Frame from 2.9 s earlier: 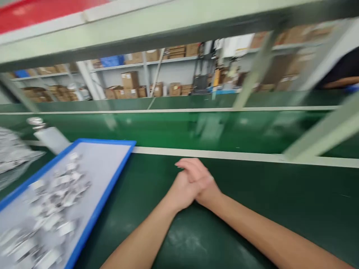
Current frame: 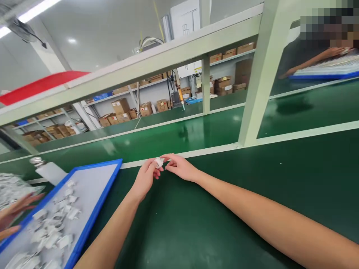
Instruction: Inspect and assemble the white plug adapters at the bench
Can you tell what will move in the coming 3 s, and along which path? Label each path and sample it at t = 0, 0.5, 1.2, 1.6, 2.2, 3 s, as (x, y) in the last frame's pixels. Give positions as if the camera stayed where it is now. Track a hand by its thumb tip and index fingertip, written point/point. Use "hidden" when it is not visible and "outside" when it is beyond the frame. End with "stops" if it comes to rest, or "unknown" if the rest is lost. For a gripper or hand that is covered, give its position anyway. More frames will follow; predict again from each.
white plug adapter: (159, 162) (158, 170) (159, 167) (161, 168) (160, 167) (160, 165)
left hand: (157, 161)/(162, 162) (155, 165)/(159, 171) (162, 168)/(162, 167) (164, 172)/(161, 163) (165, 172)/(161, 162) (160, 168)/(160, 164)
right hand: (167, 167)/(160, 158) (160, 172)/(155, 168) (160, 162)/(163, 170) (161, 162)/(166, 172) (162, 164)/(172, 174) (161, 161)/(172, 173)

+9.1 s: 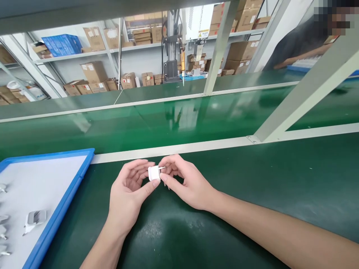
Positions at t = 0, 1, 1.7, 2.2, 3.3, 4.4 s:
left hand: (158, 179)/(145, 162) (162, 180)/(154, 166) (157, 173)/(153, 163) (152, 170)/(151, 162) (158, 180)/(151, 164) (157, 180)/(155, 171)
right hand: (161, 174)/(159, 169) (165, 165)/(162, 168) (163, 166)/(163, 168) (165, 166)/(167, 169) (161, 169)/(161, 169) (153, 177)/(154, 169)

